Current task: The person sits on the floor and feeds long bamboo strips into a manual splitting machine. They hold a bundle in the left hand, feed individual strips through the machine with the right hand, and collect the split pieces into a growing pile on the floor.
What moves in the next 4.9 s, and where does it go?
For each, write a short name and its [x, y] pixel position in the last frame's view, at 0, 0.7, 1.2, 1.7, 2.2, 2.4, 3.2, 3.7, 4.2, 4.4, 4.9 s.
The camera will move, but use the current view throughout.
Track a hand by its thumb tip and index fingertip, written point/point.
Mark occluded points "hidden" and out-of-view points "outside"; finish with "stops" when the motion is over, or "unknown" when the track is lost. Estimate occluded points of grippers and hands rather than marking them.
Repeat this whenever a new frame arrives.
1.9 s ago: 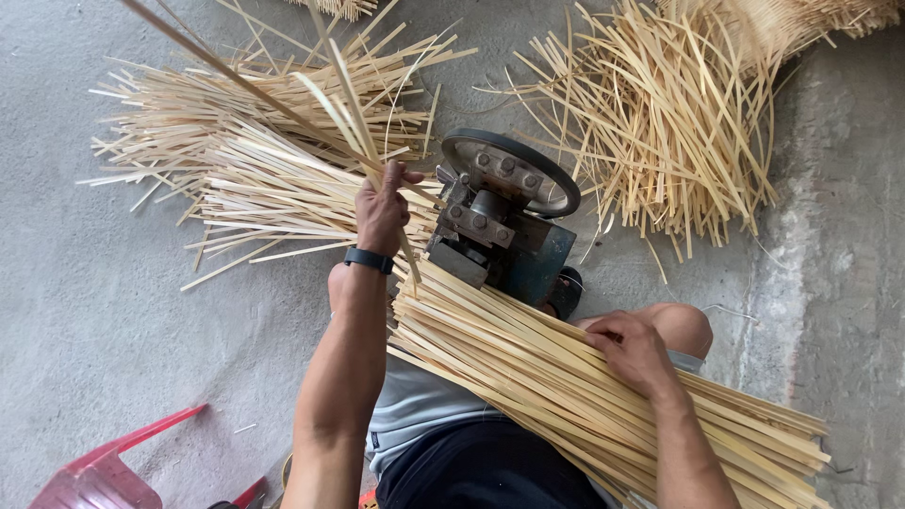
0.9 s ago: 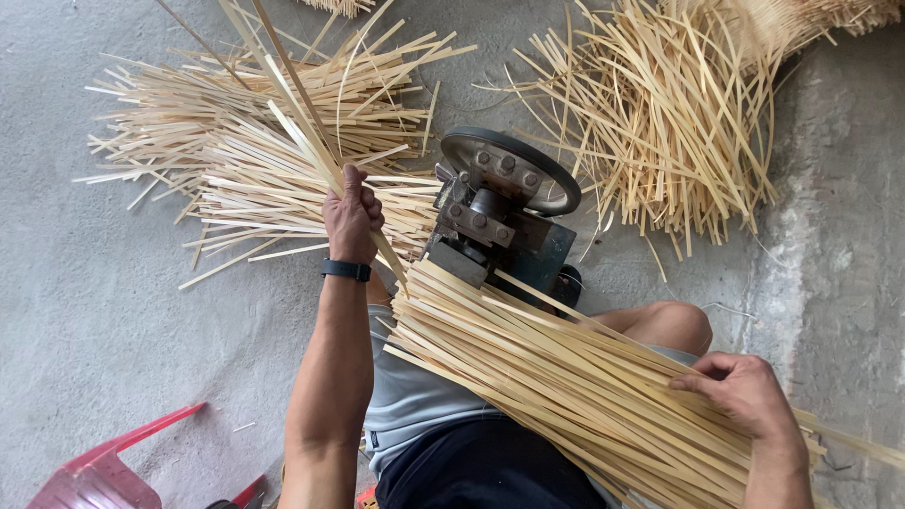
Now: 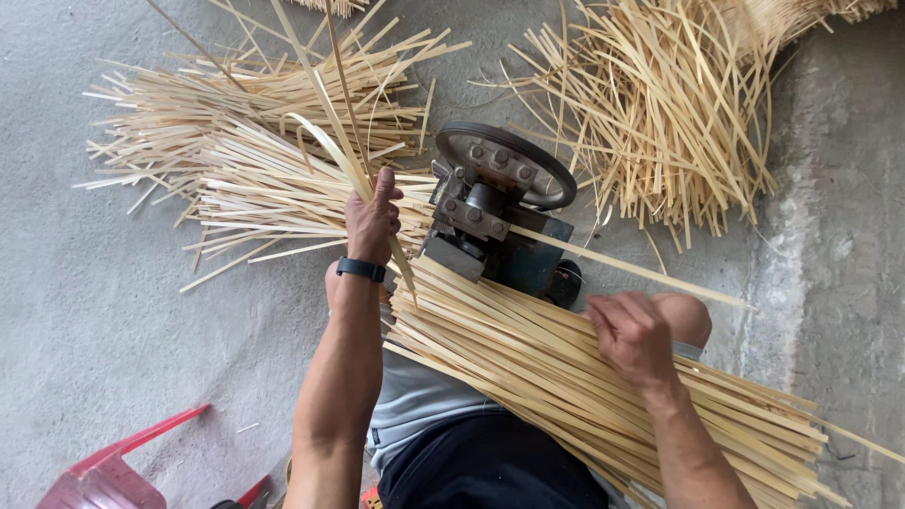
bunch of split bamboo strips: [353, 170] [355, 167] [345, 172] [347, 173] [311, 171] [317, 176] [343, 174] [333, 176] [336, 178] [329, 179] [348, 161]
long bamboo strip: hidden [709, 315] [544, 234] hidden hidden hidden hidden hidden hidden hidden hidden
long bamboo strip: hidden hidden hidden [654, 343] [700, 317] [704, 308] hidden hidden hidden hidden hidden
long bamboo strip: hidden hidden hidden hidden hidden hidden [668, 350] [711, 312] [538, 233] [399, 176] hidden
long bamboo strip: hidden hidden hidden hidden hidden hidden hidden hidden hidden [674, 329] [709, 318]
left hand: [387, 171]/[388, 183] [387, 173]/[391, 186] [381, 178]/[382, 185] [366, 178]/[384, 184] [338, 178]/[350, 189] [345, 181]/[357, 189] [370, 181]/[378, 192] [363, 184]/[374, 193] [365, 186]/[373, 196] [358, 187]/[367, 199] [382, 172]/[388, 172]
right hand: [587, 310]/[592, 301] [618, 278]/[628, 272] [617, 278]/[628, 269] [596, 325]/[598, 324] [698, 320]/[703, 313] [691, 311]/[696, 300] [596, 322]/[597, 317] [680, 311]/[688, 299] [572, 303]/[574, 295] [593, 306]/[594, 304] [635, 292]/[642, 284]

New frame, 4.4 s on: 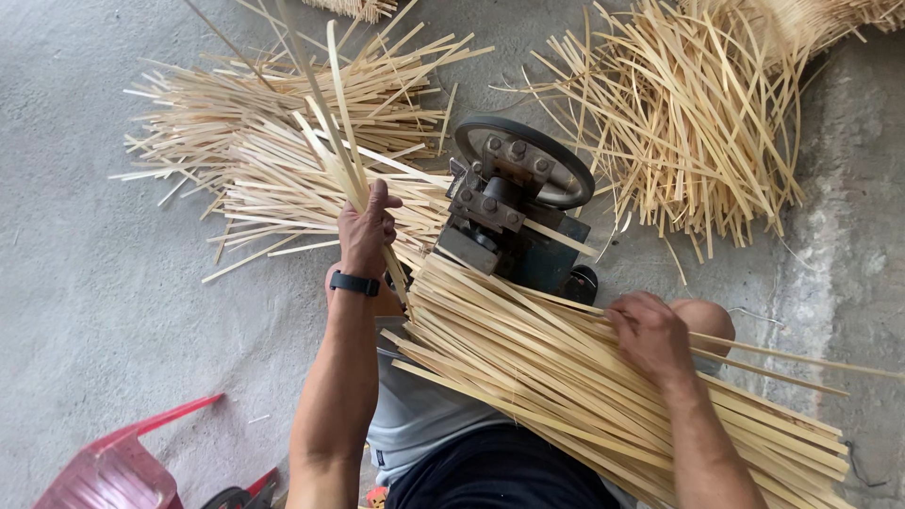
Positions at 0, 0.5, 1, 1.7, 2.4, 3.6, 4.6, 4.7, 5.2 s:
bunch of split bamboo strips: [349, 173] [369, 156] [381, 155] [384, 160] [391, 141] [384, 157] [383, 156] [386, 155] [396, 152]
long bamboo strip: [693, 336] [730, 326] [455, 190] hidden hidden hidden hidden hidden hidden
long bamboo strip: hidden hidden [643, 335] [720, 315] [284, 93] hidden hidden hidden hidden
long bamboo strip: hidden hidden hidden hidden hidden hidden [723, 316] [697, 314] [424, 178]
left hand: [377, 182]/[385, 195] [401, 167]/[407, 168] [410, 162]/[419, 169] [421, 171]/[419, 172] [412, 150]/[424, 156] [410, 158]/[419, 164] [418, 164]/[424, 165] [426, 166]/[428, 166] [425, 161]/[438, 166]
right hand: [609, 311]/[609, 308] [652, 296]/[660, 289] [594, 325]/[596, 321] [617, 296]/[629, 281] [614, 344]/[617, 336] [591, 337]/[594, 328] [676, 301]/[685, 295] [639, 296]/[645, 287] [609, 336]/[615, 325]

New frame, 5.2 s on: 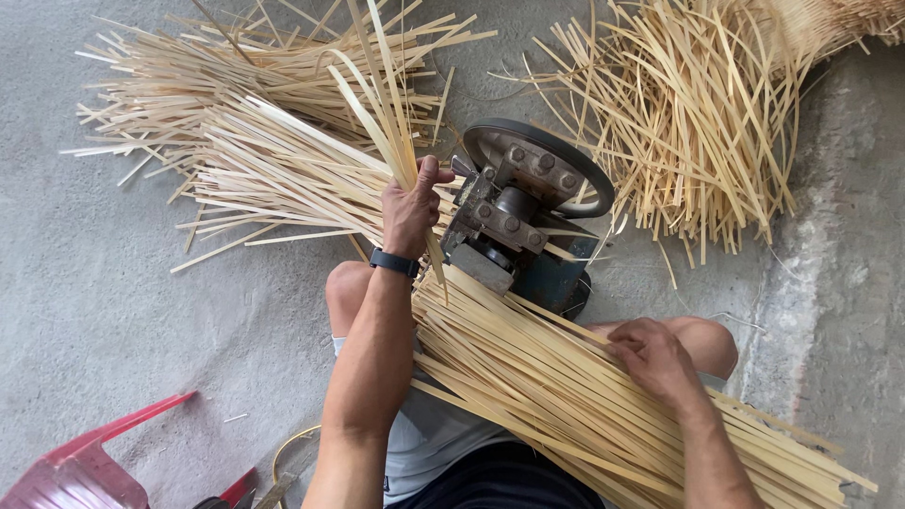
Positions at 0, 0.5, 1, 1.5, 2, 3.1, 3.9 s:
long bamboo strip: hidden [737, 338] [598, 278] hidden hidden hidden hidden
long bamboo strip: hidden hidden hidden [708, 366] [656, 308] hidden hidden
left hand: [428, 159]/[439, 164] [420, 161]/[429, 163] [430, 163]/[430, 162] [423, 163]/[429, 164] [428, 164]/[433, 162] [421, 164]/[427, 165] [409, 160]/[425, 165]
right hand: [607, 346]/[614, 335] [737, 339]/[742, 337] [608, 318]/[616, 311] [660, 352]/[661, 350] [599, 306]/[604, 292] [585, 321]/[591, 312] [707, 326]/[714, 324]

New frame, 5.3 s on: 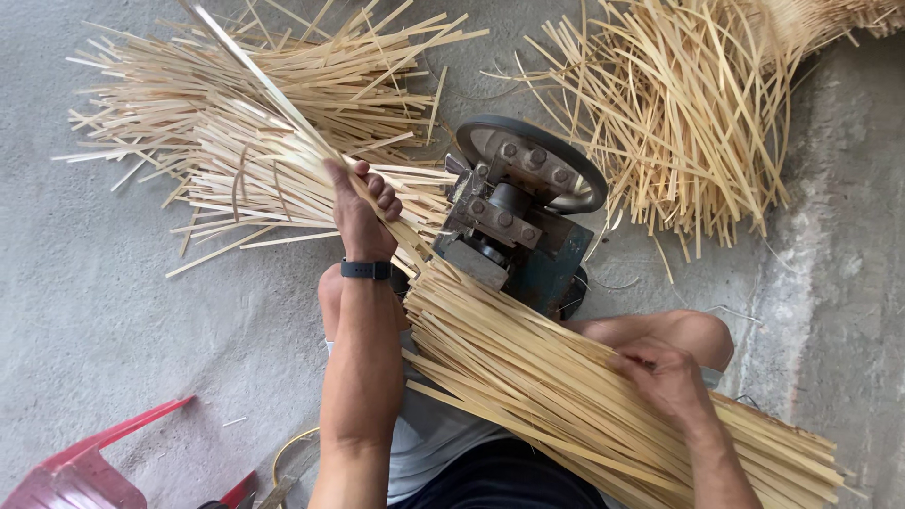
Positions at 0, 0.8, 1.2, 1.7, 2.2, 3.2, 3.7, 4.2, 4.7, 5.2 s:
bunch of split bamboo strips: [320, 150] [362, 159] [362, 156] [369, 156] [383, 153] [374, 158] [378, 155] [380, 156] [379, 155] [387, 151]
long bamboo strip: hidden [625, 290] [393, 158] hidden hidden hidden hidden hidden hidden hidden
long bamboo strip: hidden hidden [697, 378] [725, 331] [463, 202] hidden hidden hidden hidden hidden
long bamboo strip: hidden hidden hidden hidden hidden [728, 333] [618, 284] hidden hidden hidden
long bamboo strip: hidden hidden hidden hidden hidden hidden hidden [701, 375] [727, 332] [519, 226]
left hand: [321, 166]/[364, 168] [397, 162]/[401, 169] [395, 157]/[403, 171] [406, 161]/[408, 174] [419, 160]/[431, 172] [409, 163]/[416, 170] [420, 166]/[422, 166] [419, 164]/[423, 169] [421, 164]/[423, 167] [423, 163]/[432, 165]
right hand: [612, 364]/[614, 357] [620, 311]/[627, 296] [614, 346]/[614, 340] [677, 311]/[684, 315] [622, 325]/[632, 311] [724, 340]/[729, 332] [623, 315]/[630, 302] [632, 351]/[631, 343] [697, 319]/[701, 316] [634, 320]/[654, 301]

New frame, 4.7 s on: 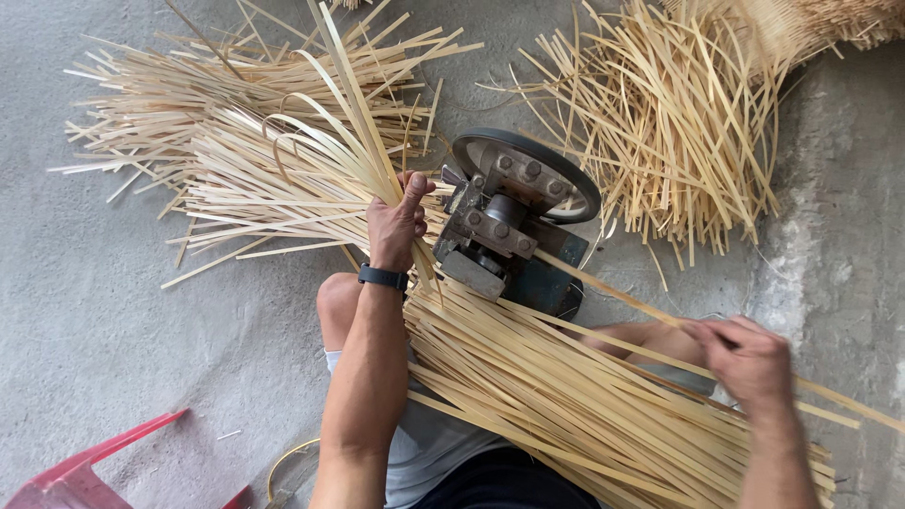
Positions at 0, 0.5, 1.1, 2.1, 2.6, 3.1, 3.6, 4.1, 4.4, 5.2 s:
bunch of split bamboo strips: [376, 167] [384, 162] [278, 181] [327, 173] [308, 172] [318, 175] [358, 172] [351, 171] [345, 172] [370, 142]
long bamboo strip: [721, 339] [515, 236] hidden hidden hidden hidden hidden hidden hidden hidden
long bamboo strip: hidden hidden hidden [676, 382] [702, 361] [729, 340] [541, 255] hidden hidden hidden
long bamboo strip: hidden hidden hidden hidden hidden hidden hidden [707, 348] [742, 319] [322, 108]
left hand: [417, 175]/[419, 178] [420, 174]/[428, 177] [344, 190]/[327, 174] [356, 169]/[366, 171] [335, 170]/[348, 166] [350, 169]/[355, 184] [404, 171]/[396, 172] [387, 169]/[393, 175] [383, 172]/[387, 176] [406, 145]/[409, 147]
right hand: [692, 327]/[695, 324] [630, 328]/[649, 309] [717, 333]/[728, 323] [617, 357]/[616, 349] [614, 359]/[617, 351] [719, 339]/[728, 335] [630, 321]/[664, 291] [713, 355]/[717, 349] [770, 324]/[778, 327] [610, 369]/[608, 358]

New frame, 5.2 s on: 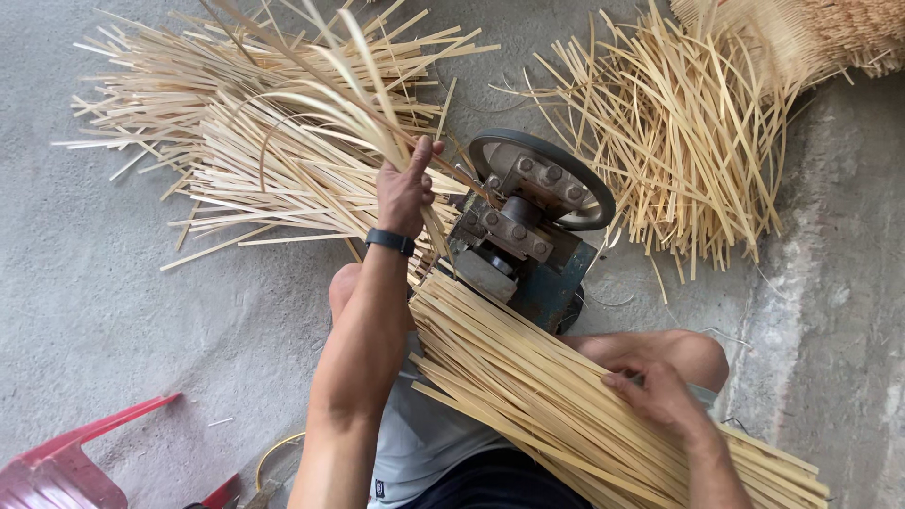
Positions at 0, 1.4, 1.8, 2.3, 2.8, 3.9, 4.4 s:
bunch of split bamboo strips: [385, 136] [376, 156] [377, 157] [373, 162] [381, 159] [387, 162] [396, 160]
long bamboo strip: hidden hidden [682, 404] [732, 357] [708, 351] hidden hidden
long bamboo strip: hidden hidden hidden hidden hidden [730, 353] [497, 229]
left hand: [420, 141]/[423, 144] [410, 163]/[420, 173] [391, 165]/[413, 172] [407, 167]/[409, 181] [431, 174]/[420, 176] [426, 171]/[428, 177] [446, 177]/[431, 169]
right hand: [608, 377]/[607, 366] [631, 349]/[637, 335] [618, 369]/[617, 364] [743, 354]/[748, 358] [672, 328]/[676, 332] [705, 347]/[718, 344] [636, 341]/[648, 333]

